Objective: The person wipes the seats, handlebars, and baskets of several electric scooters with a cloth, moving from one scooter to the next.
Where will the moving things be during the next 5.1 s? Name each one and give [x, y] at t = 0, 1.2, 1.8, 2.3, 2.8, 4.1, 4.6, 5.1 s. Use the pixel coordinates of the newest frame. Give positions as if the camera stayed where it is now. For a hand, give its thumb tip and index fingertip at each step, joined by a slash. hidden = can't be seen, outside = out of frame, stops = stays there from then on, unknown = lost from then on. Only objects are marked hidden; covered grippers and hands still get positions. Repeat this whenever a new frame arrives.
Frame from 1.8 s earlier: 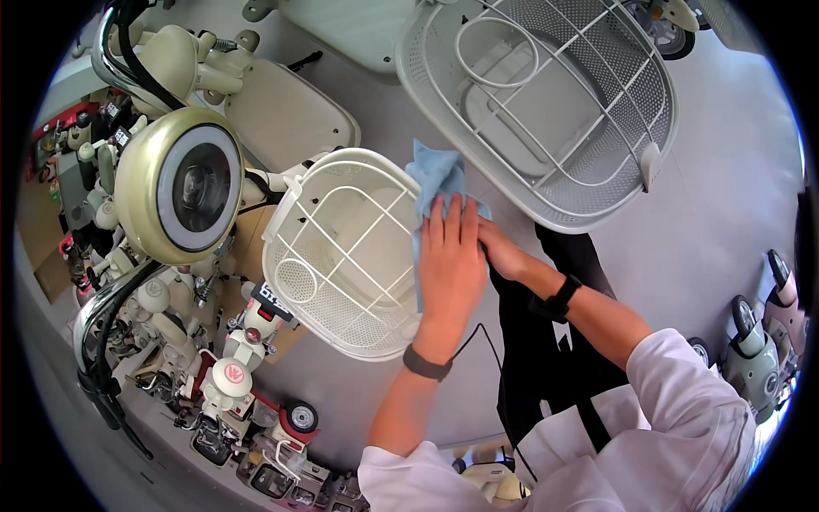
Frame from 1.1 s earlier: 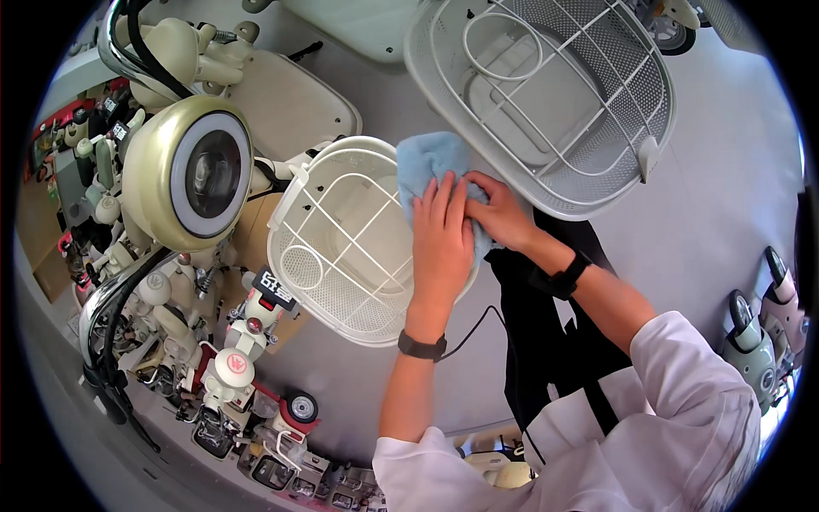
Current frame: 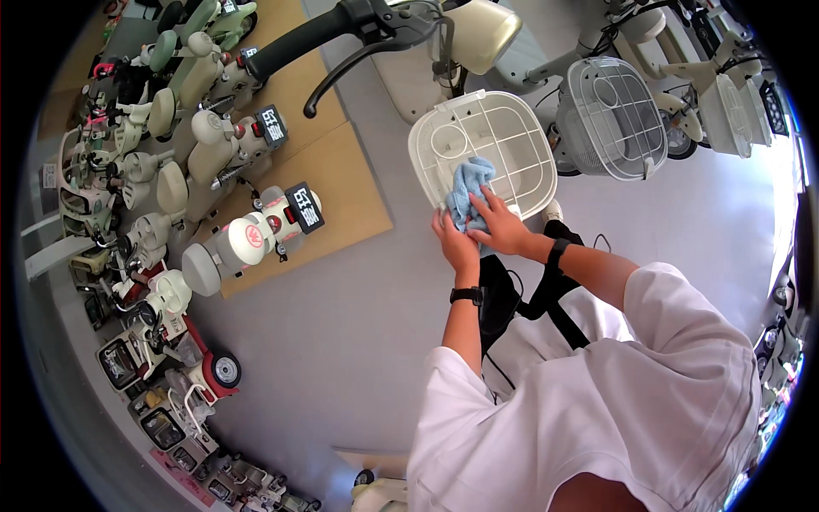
light blue cloth: [470, 195] [417, 213] [353, 127] [350, 88] [361, 66] [442, 59] [416, 70] [440, 77]
left hand: [466, 217]/[448, 205] [406, 214]/[405, 206] [353, 120]/[359, 117] [352, 80]/[362, 77] [355, 58]/[368, 57] [418, 67]/[430, 60] [384, 76]/[397, 70] [415, 84]/[427, 77]
right hand: [472, 230]/[471, 191] [405, 229]/[420, 192] [349, 135]/[376, 106] [341, 95]/[377, 79] [360, 67]/[387, 64] [421, 71]/[435, 65] [389, 76]/[402, 71] [418, 89]/[432, 83]

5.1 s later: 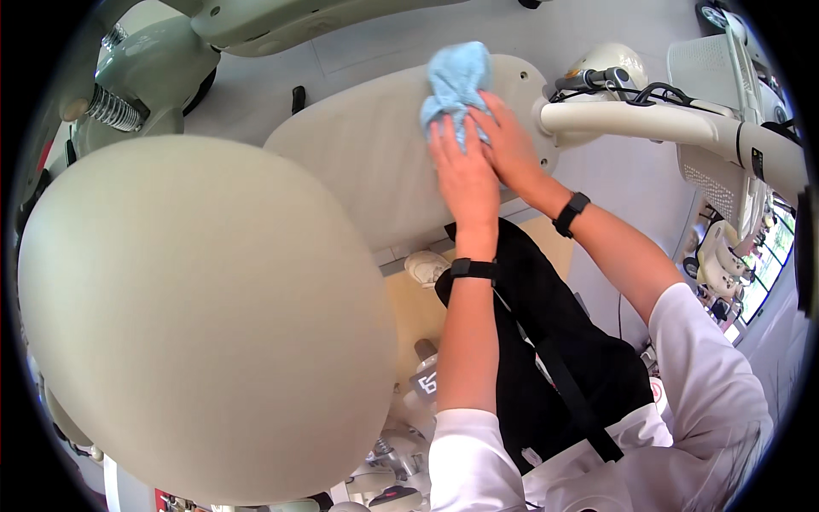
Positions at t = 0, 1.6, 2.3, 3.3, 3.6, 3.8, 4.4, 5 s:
light blue cloth: [457, 90] [375, 159] [349, 171] [399, 107] [505, 214] [545, 379] [122, 347] [135, 276]
left hand: [474, 146]/[463, 117] [377, 199]/[363, 173] [372, 209]/[345, 194] [399, 143]/[388, 115] [498, 235]/[496, 199] [538, 411]/[571, 421] [193, 388]/[132, 376] [177, 333]/[107, 277]
right hand: [472, 141]/[469, 110] [389, 197]/[384, 148] [370, 213]/[346, 171] [403, 142]/[402, 97] [510, 225]/[515, 185] [546, 386]/[626, 303] [169, 390]/[98, 364] [190, 302]/[107, 219]

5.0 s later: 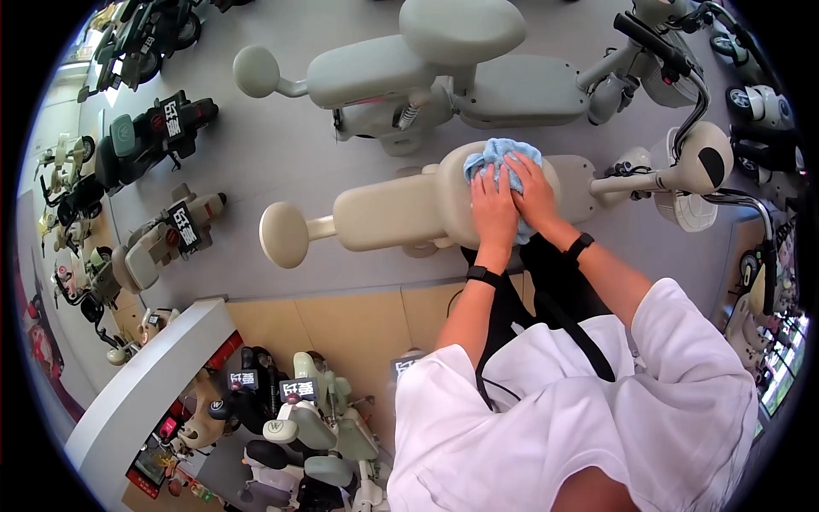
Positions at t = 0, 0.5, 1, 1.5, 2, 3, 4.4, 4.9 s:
light blue cloth: [504, 170] [481, 187] [512, 181] [519, 194] [444, 166] [495, 173] [486, 177] [467, 172]
left hand: [506, 188]/[503, 165] [464, 211]/[455, 184] [526, 231]/[515, 188] [523, 230]/[519, 199] [447, 185]/[429, 164] [493, 199]/[499, 168] [480, 197]/[489, 168] [454, 193]/[465, 163]
right hand: [508, 185]/[507, 155] [462, 207]/[454, 178] [513, 199]/[505, 167] [522, 226]/[519, 189] [440, 185]/[432, 155] [507, 199]/[502, 166] [501, 194]/[493, 163] [484, 186]/[474, 161]

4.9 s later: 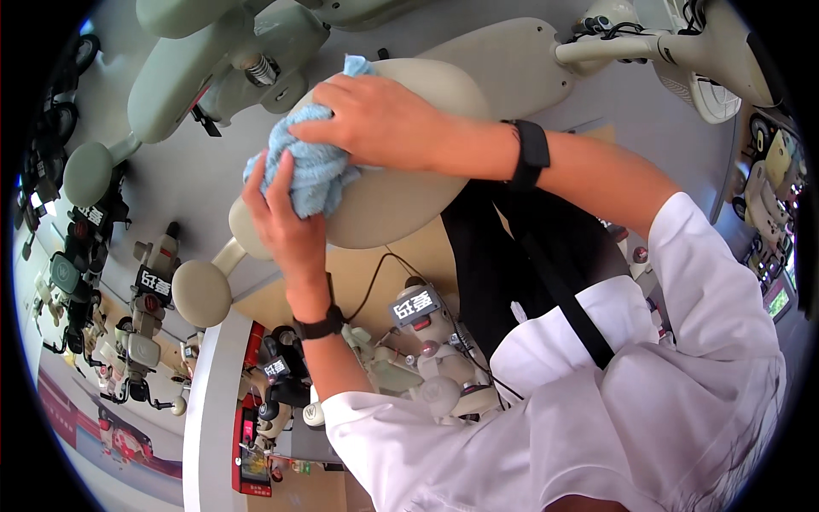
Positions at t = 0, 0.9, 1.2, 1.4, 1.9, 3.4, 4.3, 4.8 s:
light blue cloth: [311, 154] [384, 112] [412, 218] [316, 168] [435, 221] [324, 181] [306, 175] [251, 235]
left hand: [316, 183]/[294, 152] [387, 151]/[379, 103] [400, 247]/[393, 233] [330, 196]/[303, 170] [435, 246]/[439, 226] [333, 200]/[314, 180] [324, 198]/[307, 173] [270, 252]/[243, 238]
right hand: [352, 152]/[309, 138] [429, 118]/[392, 86] [429, 226]/[395, 212] [360, 159]/[312, 145] [468, 228]/[434, 204] [356, 200]/[338, 172] [337, 202]/[330, 168] [274, 249]/[245, 232]

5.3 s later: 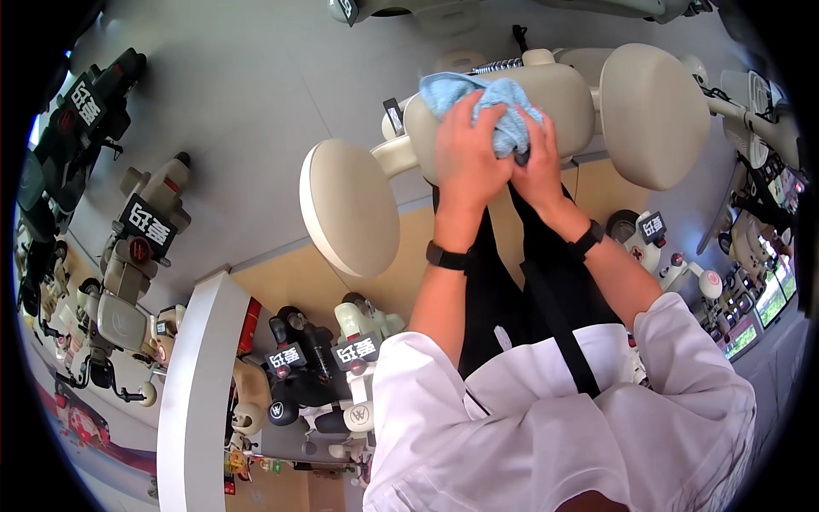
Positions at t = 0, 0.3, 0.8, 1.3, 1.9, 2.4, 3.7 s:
light blue cloth: [489, 113] [429, 118] [481, 166] [515, 161] [493, 305] [365, 220] [379, 284]
left hand: [500, 143]/[497, 110] [452, 139]/[429, 114] [481, 198]/[482, 169] [518, 196]/[520, 154] [428, 365]/[408, 382] [300, 265]/[317, 214] [339, 281]/[334, 249]
right hand: [502, 147]/[516, 106] [457, 146]/[449, 107] [496, 186]/[496, 151] [538, 186]/[541, 135] [611, 260]/[621, 219] [417, 201]/[408, 164] [392, 289]/[382, 243]

